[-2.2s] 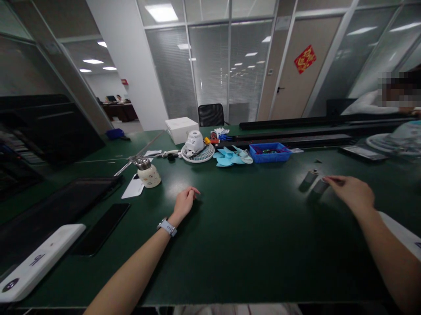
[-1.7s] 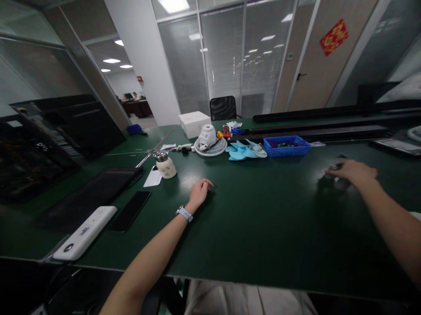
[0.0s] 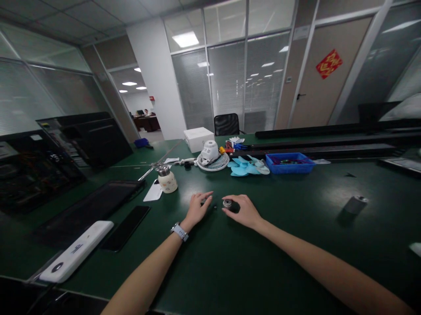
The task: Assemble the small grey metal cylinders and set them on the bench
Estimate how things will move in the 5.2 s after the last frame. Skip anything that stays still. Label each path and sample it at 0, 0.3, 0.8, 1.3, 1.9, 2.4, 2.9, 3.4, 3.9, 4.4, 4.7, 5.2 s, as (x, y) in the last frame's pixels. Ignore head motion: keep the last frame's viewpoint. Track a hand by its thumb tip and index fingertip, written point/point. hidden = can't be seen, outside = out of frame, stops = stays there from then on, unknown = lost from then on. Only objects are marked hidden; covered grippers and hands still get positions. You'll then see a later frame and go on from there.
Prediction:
grey metal cylinder: (228, 205) (277, 192) (329, 192) stops
grey metal cylinder: (356, 205) (356, 205) (356, 205) (356, 205) (356, 205) (356, 205) (343, 201) (222, 205) (220, 206) (219, 205) (263, 201) (341, 202)
small metal screw: (215, 207) (215, 207) (215, 207) (218, 207) (332, 183) hidden hidden hidden hidden hidden hidden hidden
small metal screw: (362, 199) (362, 199) (362, 199) (362, 199) hidden hidden hidden (221, 202) (217, 198) (213, 209) stops
left hand: (212, 199)/(213, 193) (206, 198)/(212, 199) (205, 200)/(209, 208) (205, 201)/(207, 209) (205, 200)/(207, 209) (206, 201)/(207, 209) (206, 201)/(208, 209) (221, 204)/(223, 200) (215, 200)/(217, 198) (210, 203)/(213, 197) (202, 199)/(207, 207) (202, 200)/(203, 208)
right hand: (226, 210)/(224, 199) (273, 197)/(272, 190) (289, 185)/(290, 178) (221, 205)/(221, 204) (333, 182)/(337, 183) (334, 187)/(347, 183) (325, 200)/(332, 194) (220, 212)/(216, 202) (216, 213)/(217, 204) (217, 213)/(216, 200) (260, 206)/(258, 196) (324, 197)/(339, 184)

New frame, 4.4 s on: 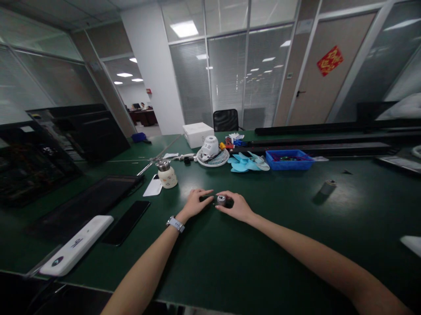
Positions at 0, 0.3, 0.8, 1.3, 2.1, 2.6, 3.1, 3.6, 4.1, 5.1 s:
grey metal cylinder: (328, 188) (328, 188) (328, 188) (328, 188) (328, 188) (328, 188) (328, 188) (322, 182) (222, 198) (219, 198)
grey metal cylinder: (221, 200) (264, 196) (340, 198) stops
small metal screw: (214, 205) (214, 205) (214, 205) (212, 205) (344, 191) (346, 192) stops
left hand: (211, 198)/(213, 192) (203, 195)/(208, 203) (203, 196)/(204, 204) (203, 196)/(203, 203) (204, 196)/(206, 203) (205, 197)/(206, 204) (205, 197)/(206, 204) (205, 197)/(206, 204) (218, 196)/(217, 192) (214, 201)/(213, 195)
right hand: (219, 208)/(218, 196) (261, 201)/(259, 192) (323, 193)/(338, 181) (213, 207)/(213, 202) (346, 193)/(347, 193) (349, 193)/(350, 193) (342, 184)/(352, 183) (310, 181)/(316, 179) (220, 202)/(217, 195) (216, 205)/(216, 190)

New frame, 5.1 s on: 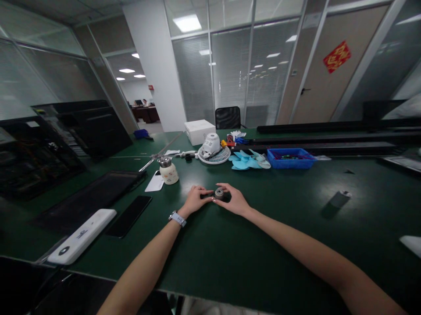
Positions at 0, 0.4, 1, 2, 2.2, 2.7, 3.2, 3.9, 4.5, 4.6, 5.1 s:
grey metal cylinder: (219, 194) (258, 186) (327, 185) stops
grey metal cylinder: (340, 199) (340, 199) (340, 199) (340, 199) (340, 199) (340, 199) (340, 198) (223, 196) (222, 196) (222, 196) (252, 192)
small metal screw: (214, 195) (213, 196) (213, 196) (333, 170) (331, 179) (330, 178) hidden hidden hidden hidden hidden
small metal screw: (346, 192) (346, 192) hidden hidden hidden hidden hidden (223, 192) (214, 191) (213, 198) (211, 199)
left hand: (213, 197)/(213, 192) (208, 188)/(210, 188) (201, 186)/(205, 185) (203, 188)/(207, 187) (203, 188)/(207, 188) (203, 188)/(207, 188) (204, 189)/(208, 188) (220, 194)/(221, 188) (213, 192)/(215, 190) (212, 198)/(212, 195) (205, 187)/(203, 198)
right hand: (216, 202)/(216, 186) (255, 191)/(254, 184) (283, 180)/(283, 173) (335, 171)/(336, 171) (335, 178)/(337, 179) (332, 178)/(333, 178) (339, 198)/(348, 197) (220, 203)/(219, 196) (220, 203)/(220, 195) (221, 203)/(220, 194) (249, 198)/(248, 188)

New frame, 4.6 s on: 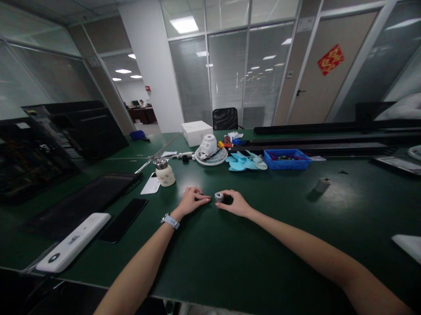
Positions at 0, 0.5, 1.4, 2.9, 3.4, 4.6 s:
grey metal cylinder: (322, 186) (322, 186) (322, 186) (322, 186) (323, 185) (222, 199)
grey metal cylinder: (219, 198) (249, 193) (336, 196) stops
small metal screw: (210, 200) (207, 201) (207, 201) (339, 189) hidden hidden
left hand: (208, 200)/(209, 197) (202, 189)/(200, 200) (198, 188)/(198, 197) (202, 187)/(200, 198) (202, 188)/(200, 198) (221, 189)/(221, 188)
right hand: (217, 205)/(217, 195) (246, 200)/(244, 190) (212, 203)/(212, 195) (342, 190)/(344, 190) (318, 183)/(327, 181) (218, 209)/(220, 194)

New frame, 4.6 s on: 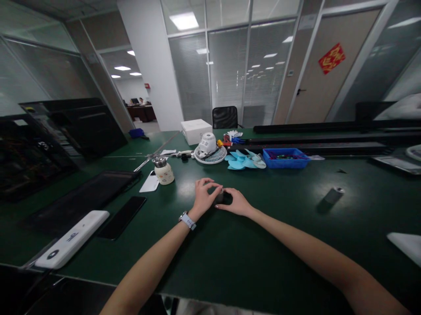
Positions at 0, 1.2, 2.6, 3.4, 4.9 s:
grey metal cylinder: (220, 197) (311, 182) (322, 185) stops
grey metal cylinder: (334, 195) (334, 195) (334, 195) (334, 194) (219, 196)
small metal screw: hidden (208, 197) (327, 176) hidden hidden
left hand: (220, 187)/(220, 186) (204, 187)/(206, 190) (202, 185)/(204, 189) (203, 186)/(204, 190) (209, 197)/(210, 194)
right hand: (217, 207)/(219, 192) (300, 172)/(313, 177) (328, 175)/(333, 176) (329, 193)/(339, 190) (217, 204)/(218, 193)

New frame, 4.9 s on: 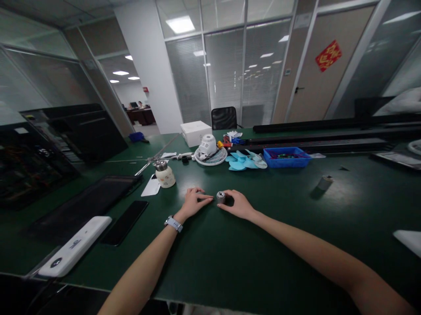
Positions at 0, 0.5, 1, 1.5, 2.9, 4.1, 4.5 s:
grey metal cylinder: (325, 183) (325, 183) (325, 183) (325, 183) (325, 183) (320, 181) (235, 197)
grey metal cylinder: (221, 198) (244, 194) (345, 191) stops
small metal screw: (213, 199) (211, 200) (211, 200) (211, 200) (346, 182) hidden hidden
left hand: (211, 199)/(212, 196) (198, 191)/(204, 197) (198, 193)/(198, 201) (199, 194)/(198, 201) (200, 195)/(199, 203) (201, 195)/(200, 203) (204, 196)/(206, 204)
right hand: (219, 206)/(219, 195) (243, 200)/(243, 192) (337, 187)/(355, 184) (213, 204)/(212, 196) (350, 185)/(349, 181) (312, 181)/(324, 177) (232, 203)/(236, 194)

